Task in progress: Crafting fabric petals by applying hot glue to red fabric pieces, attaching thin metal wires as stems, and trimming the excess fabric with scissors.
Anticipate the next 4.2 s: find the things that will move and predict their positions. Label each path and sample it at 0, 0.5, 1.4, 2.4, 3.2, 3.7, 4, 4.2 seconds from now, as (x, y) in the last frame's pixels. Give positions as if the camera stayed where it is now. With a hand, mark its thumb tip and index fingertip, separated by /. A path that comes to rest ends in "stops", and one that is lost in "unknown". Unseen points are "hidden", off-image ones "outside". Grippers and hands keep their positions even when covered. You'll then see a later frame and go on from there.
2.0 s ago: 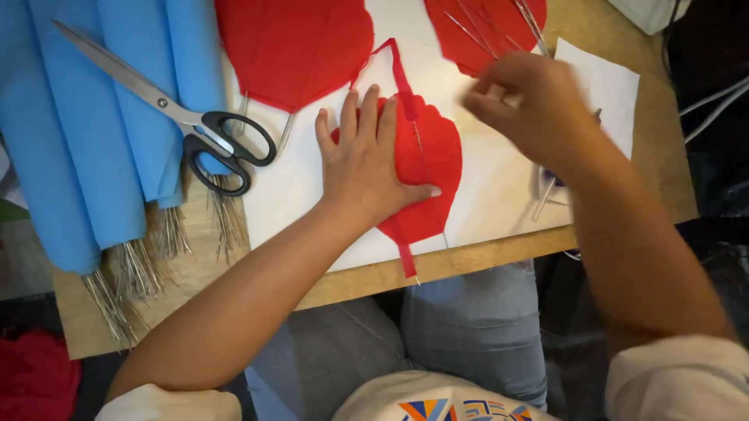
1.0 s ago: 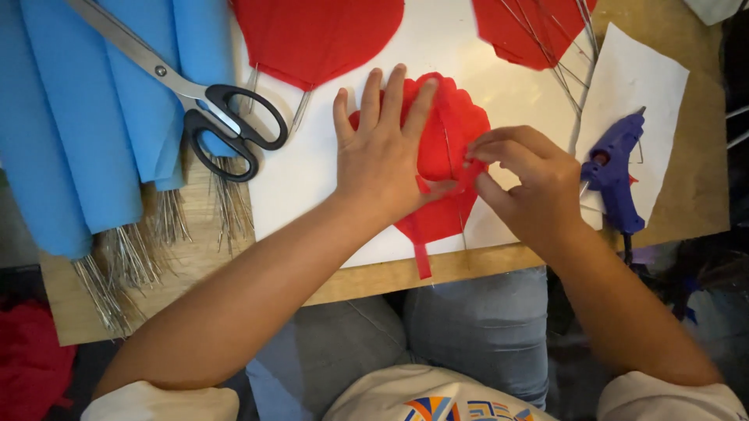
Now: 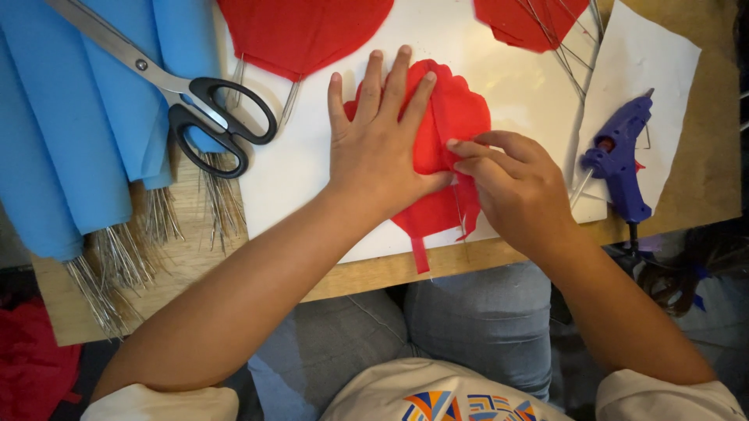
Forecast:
narrow red fabric strip: (447, 145) (451, 147) (448, 152) (471, 158) stops
left hand: (455, 178)/(430, 74) (456, 183)/(440, 81) (454, 157)/(448, 67) (463, 170)/(442, 77) (384, 59)/outside (452, 172)/(457, 98) (450, 127)/(444, 46) (380, 45)/outside
right hand: (475, 156)/(462, 161) (463, 174)/(457, 170) (467, 211)/(478, 231) (425, 249)/(452, 139) (409, 230)/(416, 105) (489, 232)/(534, 147) (447, 253)/(482, 191) (435, 219)/(485, 146)

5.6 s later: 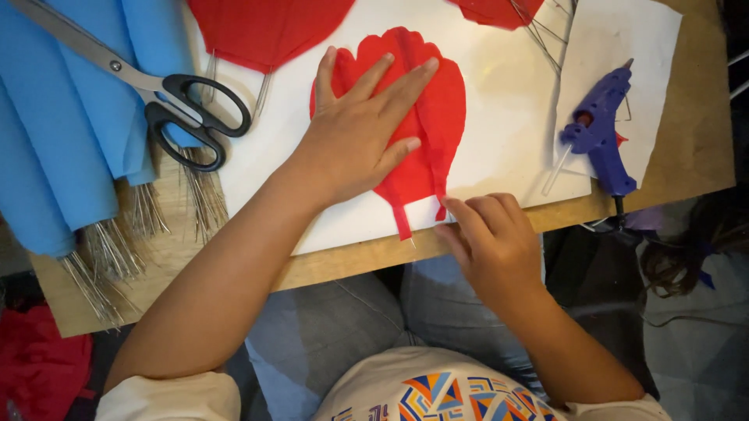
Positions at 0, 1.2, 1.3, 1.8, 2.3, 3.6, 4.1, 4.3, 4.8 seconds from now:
blue hot glue gun: (598, 124) (598, 124) (598, 124) (598, 124) (598, 124) (598, 124) (598, 124) (611, 119) (671, 103)
narrow red fabric strip: (427, 131) (380, 30) (377, 23) stops
left hand: (416, 140)/(433, 65) (408, 131)/(422, 93) (410, 136)/(421, 93) (439, 163)/(415, 72) (443, 172)/(407, 68) (444, 177)/(410, 69) stops

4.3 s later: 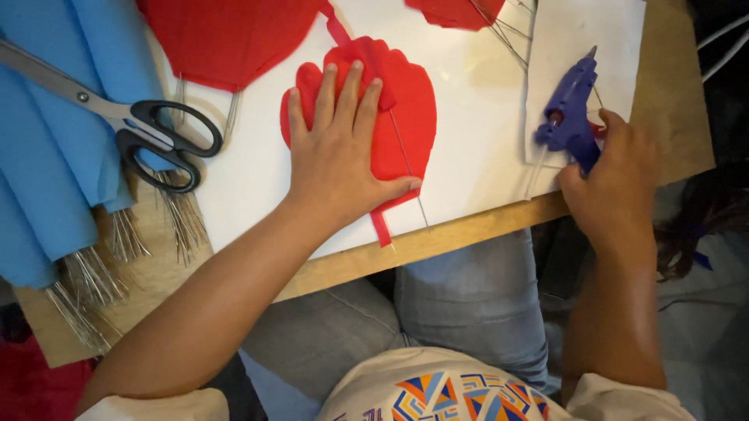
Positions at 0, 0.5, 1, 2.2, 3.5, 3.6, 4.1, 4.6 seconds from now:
blue hot glue gun: (571, 115) (632, 96) (470, 132) (446, 139) (452, 138) (456, 137) (458, 143) (463, 146)
right hand: (576, 166)/(602, 112) (613, 137)/(635, 100) (466, 156)/(468, 146) (445, 164)/(462, 164) (453, 162)/(478, 170) (455, 162)/(480, 170) (454, 167)/(473, 172) (458, 171)/(485, 177)

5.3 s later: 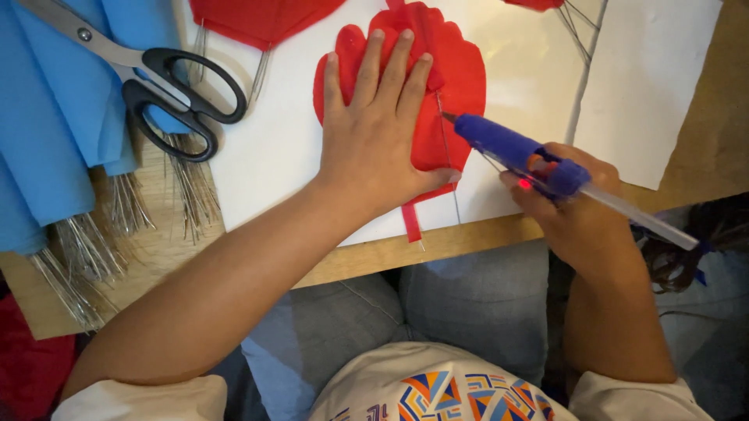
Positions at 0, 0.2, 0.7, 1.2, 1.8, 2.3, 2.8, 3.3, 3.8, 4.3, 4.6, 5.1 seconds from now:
blue hot glue gun: (518, 153) (518, 154) (524, 161) (521, 171) (519, 172) (632, 104) (619, 120) stops
narrow red fabric strip: (397, 6) (397, 6) (397, 6) (397, 6) (397, 6) (397, 6) (397, 6) (424, 29) (463, 109) (442, 129) stops
left hand: (456, 179)/(424, 57) (455, 177)/(424, 56) (457, 178)/(425, 56) (458, 177)/(425, 56) (458, 178)/(425, 57) (453, 181)/(424, 52) (452, 184)/(411, 42) (453, 186)/(409, 39) (451, 185)/(438, 69) stops
right hand: (504, 180)/(534, 192) (504, 180)/(534, 193) (510, 187)/(551, 203) (508, 196)/(546, 205) (509, 197)/(542, 198) (611, 142)/(651, 122) (477, 89)/(489, 70) (435, 57)/(444, 50) (472, 120)/(472, 112) (454, 166)/(449, 163) (454, 164)/(448, 166) (479, 161)/(462, 127)

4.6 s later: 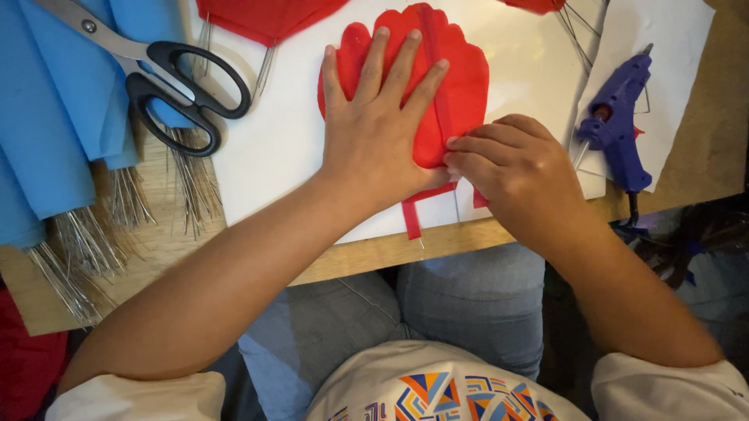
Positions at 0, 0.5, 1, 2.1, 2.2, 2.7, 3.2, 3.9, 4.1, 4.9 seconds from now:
narrow red fabric strip: (445, 122) (449, 119) (449, 119) (449, 119) (449, 119) (449, 119) (449, 119) (449, 119) (450, 112) (448, 21)
left hand: (457, 171)/(443, 62) (456, 180)/(444, 62) (454, 172)/(443, 66) (456, 183)/(446, 59) (445, 192)/(449, 71) (448, 193)/(465, 67) (454, 170)/(472, 22) outside/(332, 63) (389, 40)/(394, 45) (440, 160)/(464, 104)
right hand: (456, 158)/(450, 159) (482, 154)/(466, 120) (457, 152)/(446, 98) (441, 195)/(451, 132) (441, 195)/(454, 134) (495, 233)/(535, 160) (462, 230)/(481, 200) (492, 193)/(510, 189) (472, 188)/(485, 190) (460, 22)/(459, 30)

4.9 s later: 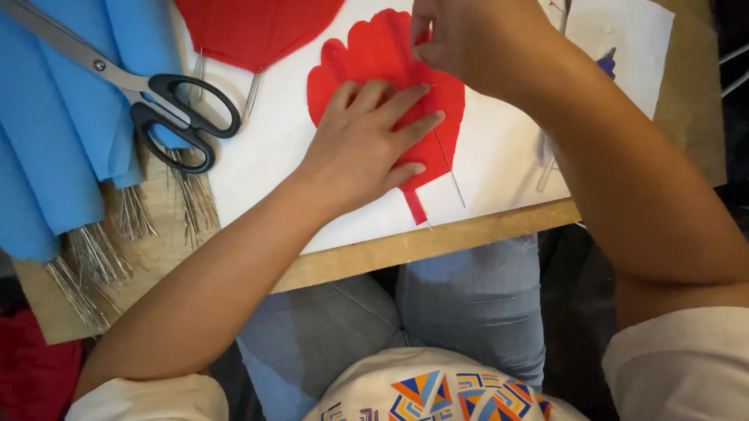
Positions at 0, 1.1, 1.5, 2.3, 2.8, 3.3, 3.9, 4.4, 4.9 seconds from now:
blue hot glue gun: (606, 67) (599, 114) (605, 122) (564, 140) (511, 150) (508, 150) (510, 153) (513, 156) (516, 159)
left hand: (420, 166)/(437, 113) (464, 156)/(423, 93) (451, 166)/(422, 91) stops
right hand: (428, 41)/(428, 48) (594, 156)/(607, 128) (596, 156)/(615, 132) (561, 178)/(548, 165) (509, 181)/(509, 192) (507, 178)/(504, 179) (507, 179)/(504, 174) (509, 183)/(509, 184) (509, 186)/(513, 191)

